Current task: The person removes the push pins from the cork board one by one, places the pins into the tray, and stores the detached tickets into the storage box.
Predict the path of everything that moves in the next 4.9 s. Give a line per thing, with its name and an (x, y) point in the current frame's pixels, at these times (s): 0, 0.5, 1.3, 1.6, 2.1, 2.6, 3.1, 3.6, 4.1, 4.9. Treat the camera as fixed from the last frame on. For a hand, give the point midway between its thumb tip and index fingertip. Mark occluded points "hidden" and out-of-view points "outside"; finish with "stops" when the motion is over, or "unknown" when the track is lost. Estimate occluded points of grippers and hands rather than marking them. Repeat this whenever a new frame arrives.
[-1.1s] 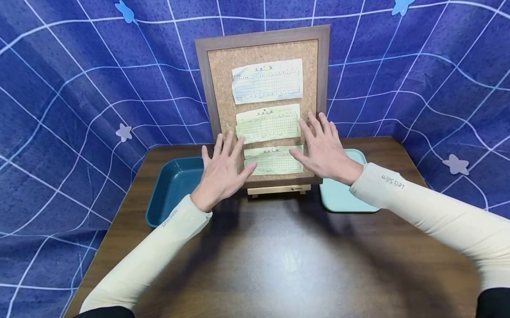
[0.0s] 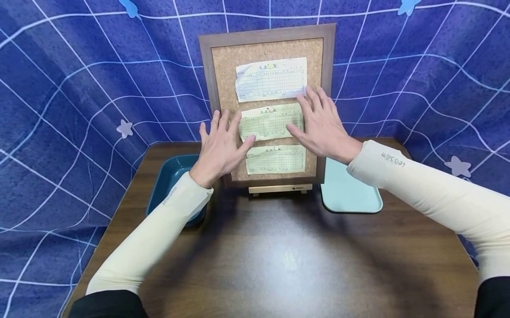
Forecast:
left hand: (241, 123) (239, 117) (230, 96) (231, 89) (232, 87) (233, 83) (234, 84) (234, 83) (234, 83) (229, 81)
right hand: (288, 110) (278, 100) (270, 77) (267, 71) (264, 68) (266, 66) (265, 67) (264, 68) (264, 67) (270, 70)

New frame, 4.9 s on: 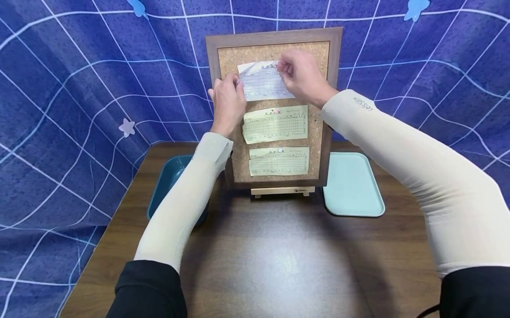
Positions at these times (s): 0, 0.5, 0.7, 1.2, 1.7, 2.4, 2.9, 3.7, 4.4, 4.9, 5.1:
white paper ticket: (273, 80) (263, 78) (261, 78) (252, 79) (237, 79) (205, 87) (181, 92) (160, 118) (158, 141) (162, 153) (164, 158)
left hand: (236, 82) (225, 82) (221, 82) (211, 83) (194, 85) (162, 96) (139, 105) (121, 131) (123, 151) (128, 161) (131, 164)
right hand: (277, 72) (291, 71) (298, 69) (312, 69) (323, 73) (338, 78) (348, 87) (352, 99) (345, 113) (343, 122) (342, 128)

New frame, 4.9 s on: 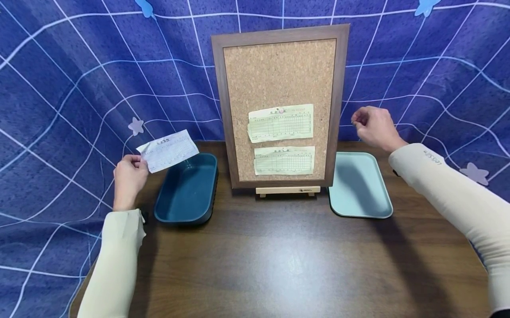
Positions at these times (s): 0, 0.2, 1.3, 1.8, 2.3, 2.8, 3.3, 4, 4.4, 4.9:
white paper ticket: (168, 151) (170, 156) (181, 175) (188, 182) (190, 184) stops
left hand: (136, 159) (139, 162) (157, 182) (168, 193) (180, 201) (183, 207) (184, 201) (190, 180) (197, 169) (214, 153)
right hand: (350, 121) (348, 127) (342, 146) (339, 159) (337, 174) (336, 178) (337, 173) (343, 153) (341, 149) (330, 143)

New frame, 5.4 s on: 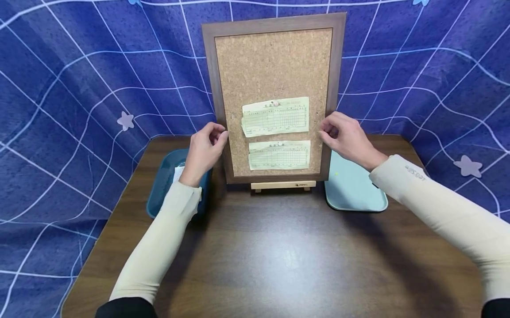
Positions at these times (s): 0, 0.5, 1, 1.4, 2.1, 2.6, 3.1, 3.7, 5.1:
light green paper ticket: (276, 117) (276, 117) (276, 117) (276, 117) (276, 117) (276, 117) (275, 116) (276, 118) (266, 120)
left hand: (220, 131) (232, 121) (238, 116) (239, 110) (239, 110) (239, 108) (239, 108) (239, 108) (228, 109)
right hand: (315, 132) (297, 126) (289, 122) (282, 115) (270, 105) (270, 105) (270, 106) (270, 108) (284, 105)

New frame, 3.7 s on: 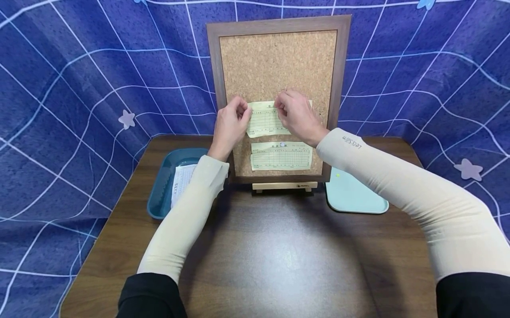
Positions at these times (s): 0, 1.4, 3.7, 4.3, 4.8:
light green paper ticket: (279, 118) (269, 121) (177, 145) (170, 156) (169, 165)
left hand: (243, 109) (232, 109) (132, 141) (126, 155) (129, 166)
right hand: (273, 108) (288, 106) (359, 97) (354, 118) unknown

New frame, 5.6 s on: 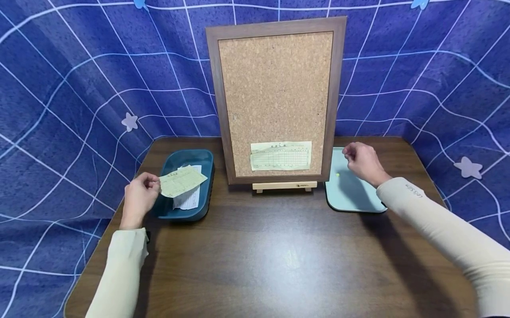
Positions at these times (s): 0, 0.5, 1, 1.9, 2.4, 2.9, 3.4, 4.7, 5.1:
light green paper ticket: (182, 181) (189, 184) (194, 184) stops
left hand: (150, 181) (164, 190) (175, 195) (179, 186) (193, 174) (209, 166) (229, 159) (247, 154) (248, 154)
right hand: (342, 155) (334, 170) (332, 175) (329, 176) (334, 161) (334, 147) (309, 143) (276, 145) (275, 146)

